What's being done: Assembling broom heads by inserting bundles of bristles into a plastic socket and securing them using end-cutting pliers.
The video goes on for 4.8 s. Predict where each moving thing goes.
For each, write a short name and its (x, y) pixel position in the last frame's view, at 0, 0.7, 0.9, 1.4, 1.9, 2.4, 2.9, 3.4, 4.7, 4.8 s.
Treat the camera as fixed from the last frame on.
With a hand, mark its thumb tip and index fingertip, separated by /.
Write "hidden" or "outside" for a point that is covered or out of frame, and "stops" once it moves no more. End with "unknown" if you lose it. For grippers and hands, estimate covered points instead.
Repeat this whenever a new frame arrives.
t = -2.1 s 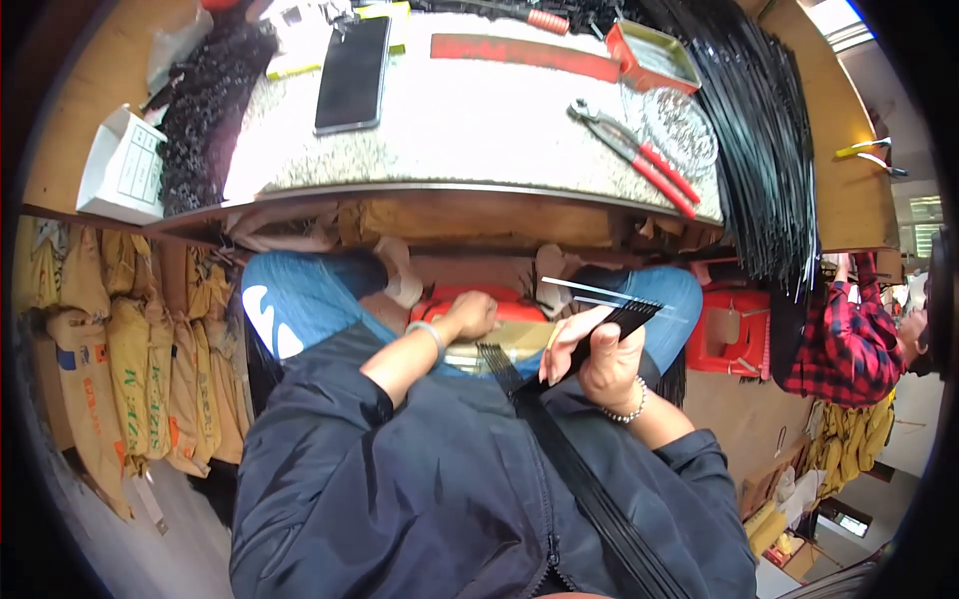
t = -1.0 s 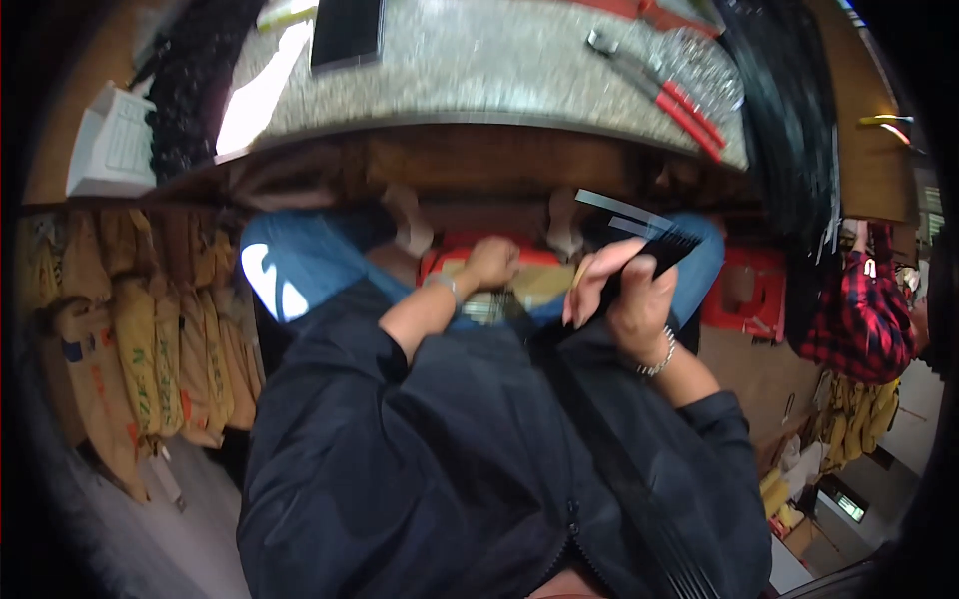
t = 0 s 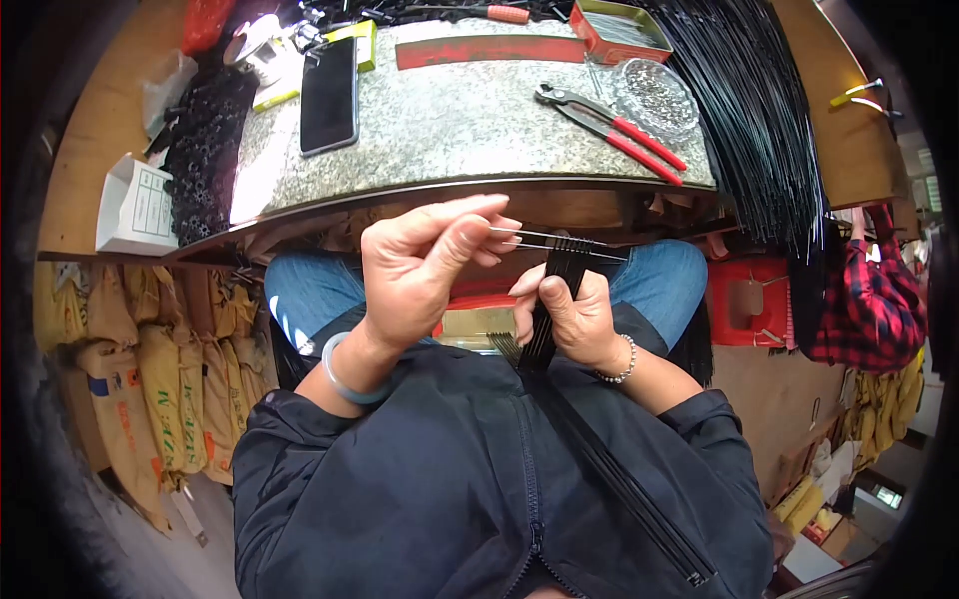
bundle of thin black rods threaded with wire: (539, 382) (544, 373) (546, 362) (553, 324) (552, 328) (554, 339) (541, 364) (542, 386) (544, 376) (545, 376)
wide black plastic socket: hidden hidden hidden hidden hidden outside (465, 117) (438, 180) (476, 178) (477, 180)
narrow black plastic tube: hidden hidden hidden hidden hidden hidden hidden (483, 189) (527, 192) (529, 193)
left hand: (485, 230)/(499, 197) (511, 232)/(522, 212) (443, 107)/(440, 81) outside outside outside (477, 128)/(465, 109) (489, 186)/(518, 188) (522, 188)/(542, 190) (524, 191)/(544, 192)
right hand: (548, 281)/(513, 292) (544, 266)/(528, 276) (548, 260)/(531, 273) (560, 250)/(542, 263) (559, 243)/(542, 257) (567, 254)/(547, 264) (558, 260)/(539, 268) (550, 273)/(540, 266) (545, 266)/(526, 262) (546, 267)/(525, 261)

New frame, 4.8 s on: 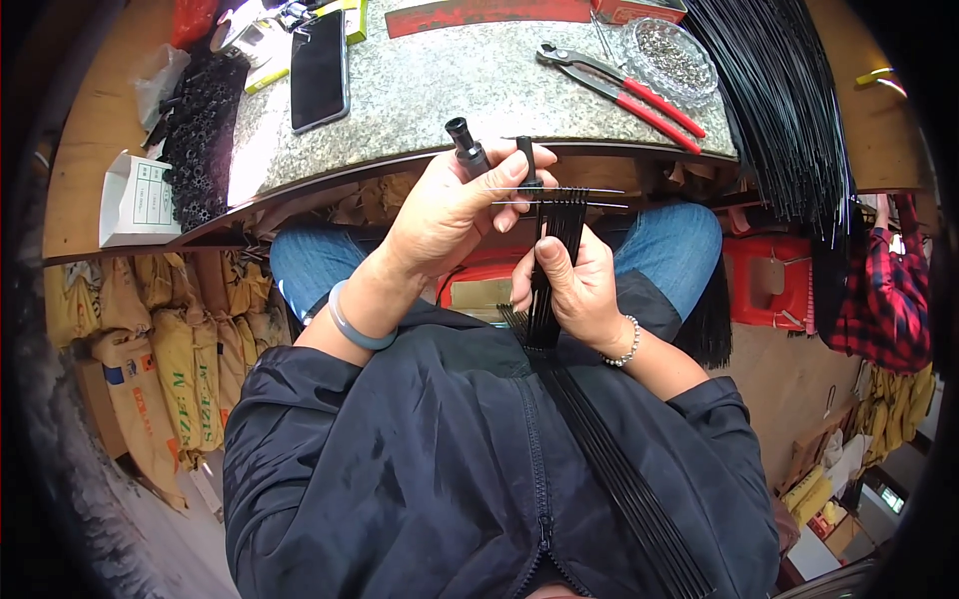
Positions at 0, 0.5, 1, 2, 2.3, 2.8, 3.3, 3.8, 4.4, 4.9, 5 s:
wide black plastic socket: (469, 148) (471, 160) (441, 192) (456, 196) (464, 195) (463, 177) (414, 202) (443, 245) (509, 106) (532, 130) (532, 129)
narrow black plastic tube: (527, 162) (533, 169) (536, 178) (529, 181) (532, 184) (536, 182) (545, 178) (539, 176) (529, 183) hidden hidden
left hand: (520, 160)/(546, 160) (529, 176)/(552, 167) (485, 185)/(531, 165) (523, 208)/(535, 175) (528, 215)/(527, 206) (522, 207)/(526, 194) (487, 194)/(491, 175) (508, 211)/(499, 197) (488, 68)/(545, 91) (536, 116)/(555, 118) (537, 133)/(558, 133)
right hand: (547, 241)/(528, 234) (546, 242)/(523, 229) (541, 244)/(518, 223) (556, 238)/(517, 232) (568, 233)/(514, 224) (570, 222)/(508, 255) (572, 212)/(525, 276) (567, 211)/(521, 273) (556, 215)/(515, 275) stops

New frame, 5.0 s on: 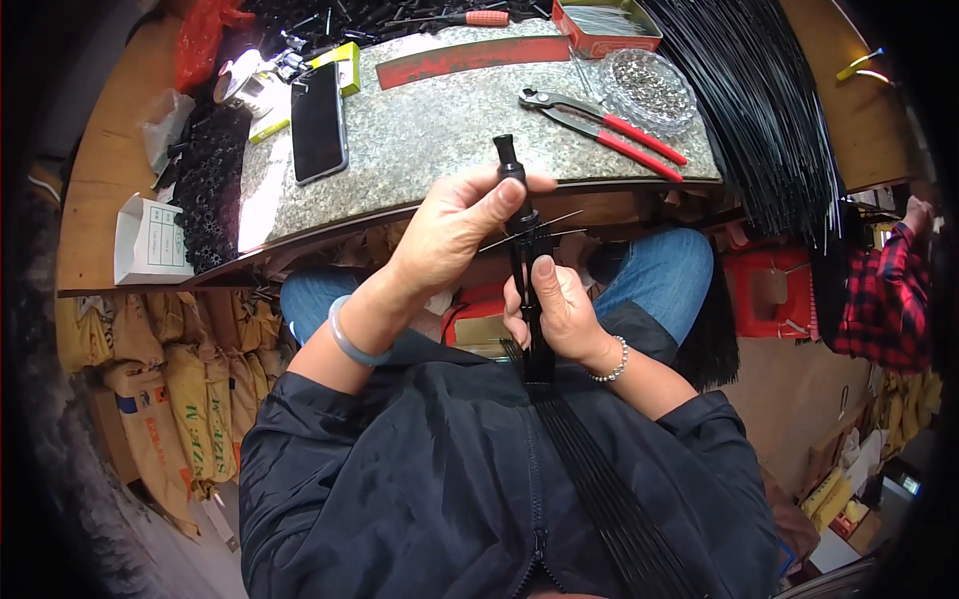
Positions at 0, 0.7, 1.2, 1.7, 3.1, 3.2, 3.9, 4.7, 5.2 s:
bundle of thin black rods threaded with wire: (542, 386) (541, 384) (541, 387) (542, 374) (480, 197) (473, 197) (464, 206) (454, 200) (447, 208)
wide black plastic socket: (514, 180) (510, 194) (524, 199) (539, 193) (529, 138) (524, 137) (514, 149) (498, 144) (480, 154)
left hand: (517, 185)/(540, 180) (515, 217)/(533, 216) (528, 252)/(543, 202) (533, 257)/(549, 214) (532, 201)/(512, 155) (527, 201)/(508, 156) (505, 209)/(492, 160) (498, 204)/(491, 159) (496, 205)/(475, 162)
right hand: (544, 256)/(510, 311) (543, 264)/(509, 320) (550, 262)/(515, 313) (562, 259)/(528, 312) (513, 219)/(493, 234) (514, 222)/(501, 226) (523, 225)/(516, 219) (508, 212)/(501, 218) (509, 222)/(500, 217)

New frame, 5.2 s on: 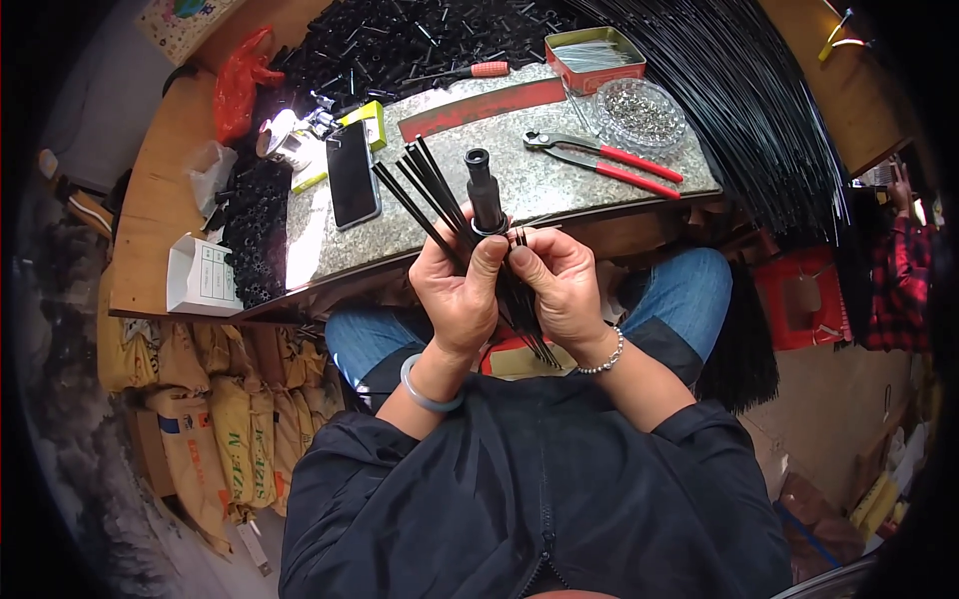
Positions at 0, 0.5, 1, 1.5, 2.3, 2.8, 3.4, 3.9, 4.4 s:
bundle of thin black rods threaded with wire: (462, 243) (466, 241) (468, 243) (463, 242) (464, 237) (455, 215) (403, 208) (430, 216) (433, 201)
wide black plastic socket: (484, 195) (489, 192) (486, 199) (478, 202) (487, 204) (476, 182) (412, 187) (449, 192) (442, 167)
left hand: (500, 236)/(481, 202) (500, 238)/(487, 200) (508, 245)/(495, 209) (493, 251)/(488, 210) (486, 257)/(508, 211) (460, 232)/(499, 194) (500, 201)/(512, 175) (520, 211)/(517, 173) (514, 192)/(524, 162)
right hand: (516, 251)/(509, 247) (513, 244)/(505, 243) (517, 260)/(515, 250) (516, 254)/(516, 252) (522, 244)/(508, 242) (495, 251)/(490, 228) (480, 308)/(503, 238) (492, 250)/(505, 229) (519, 250)/(516, 231)

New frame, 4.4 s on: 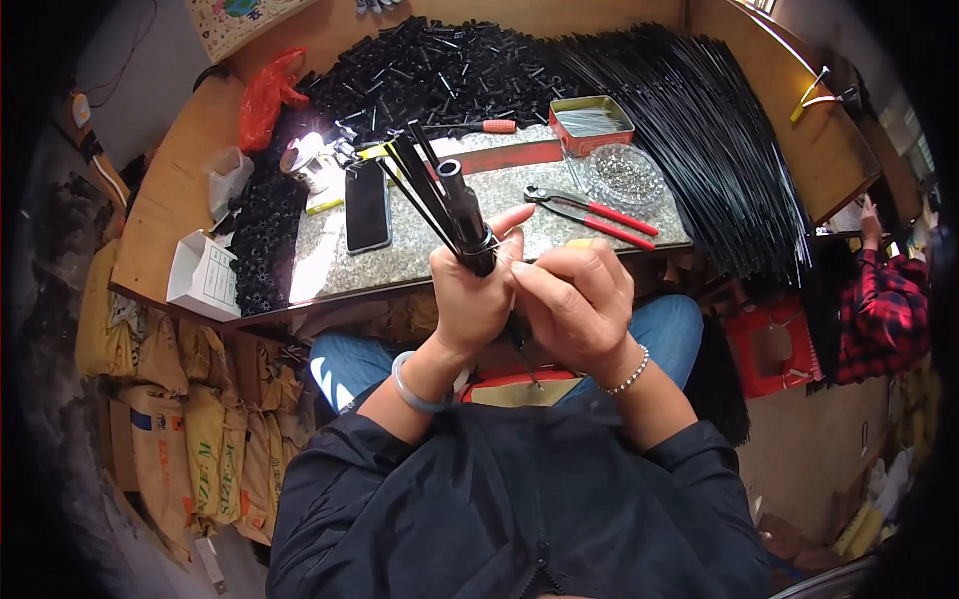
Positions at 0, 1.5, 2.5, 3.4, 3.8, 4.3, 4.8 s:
bundle of thin black rods threaded with wire: (454, 237) (400, 231) (430, 220) (432, 214) (437, 228) (447, 222) (443, 230)
wide black plastic socket: (465, 210) (406, 232) (445, 201) (443, 190) (454, 210) (465, 208) (461, 216)
red-handled end-cutting pliers: (590, 214) (561, 221) (571, 187) (565, 263) (556, 288) (561, 321) (552, 299)
left hand: (521, 236)/(531, 212) (473, 238)/(475, 216) (500, 224)/(510, 199) (501, 221)/(506, 201) (509, 240)/(522, 212) (518, 241)/(530, 215) (512, 240)/(523, 219)
right hand: (524, 281)/(526, 263) (584, 247)/(598, 239) (566, 258)/(567, 240) (613, 302)/(634, 290) (601, 345)/(588, 301) (599, 399)/(573, 354) (596, 345)/(569, 277)

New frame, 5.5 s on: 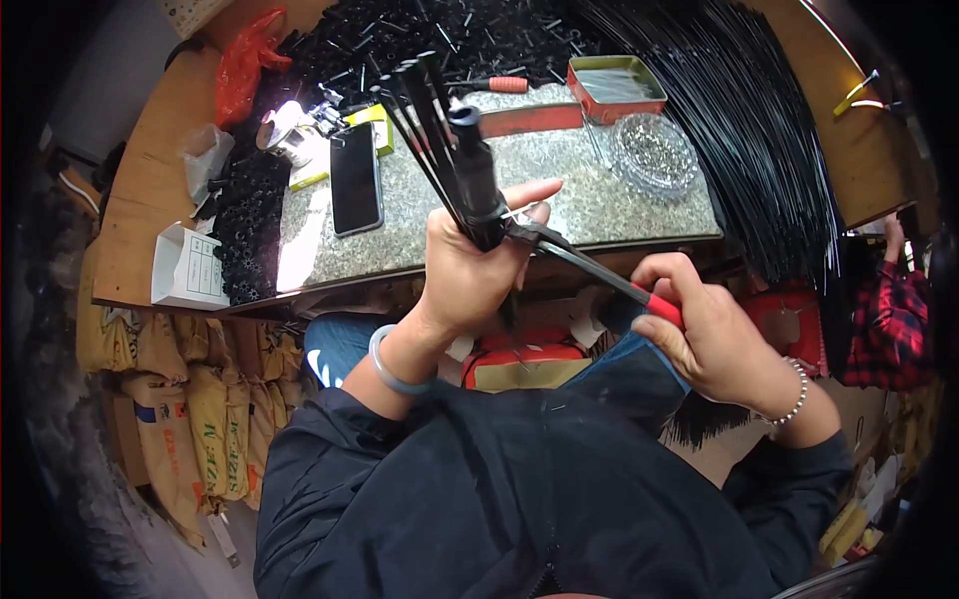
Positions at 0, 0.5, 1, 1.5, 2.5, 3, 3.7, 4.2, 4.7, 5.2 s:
bundle of thin black rods threaded with wire: (453, 195) (468, 207) (422, 189) (451, 188) (458, 215) (463, 214) (422, 209) (405, 222) (407, 212) (500, 238)
wide black plastic socket: (475, 171) (498, 200) (447, 176) (475, 170) (492, 206) (494, 206) (452, 209) (418, 221) (437, 230) (532, 236)
red-handled end-cutting pliers: (596, 270) (650, 177) (616, 220) (596, 237) (591, 330) (581, 304) (606, 245) (599, 136) (608, 116) (588, 327)
left hand: (537, 221)/(553, 190) (558, 217)/(564, 184) (505, 197)/(518, 181) (517, 198)/(533, 178) (543, 231)/(559, 203) (544, 232)/(560, 207) (516, 221)/(532, 199) (501, 227)/(509, 203) (514, 231)/(525, 208) (572, 250)/(586, 235)
right hand: (641, 322)/(653, 297) (569, 297)/(591, 232) (635, 276)/(643, 239) (655, 284)/(671, 257) (627, 405)/(597, 363) (606, 373)/(598, 300) (617, 282)/(624, 285) (645, 162)/(643, 158) (656, 146)/(653, 140) (573, 246)/(587, 222)

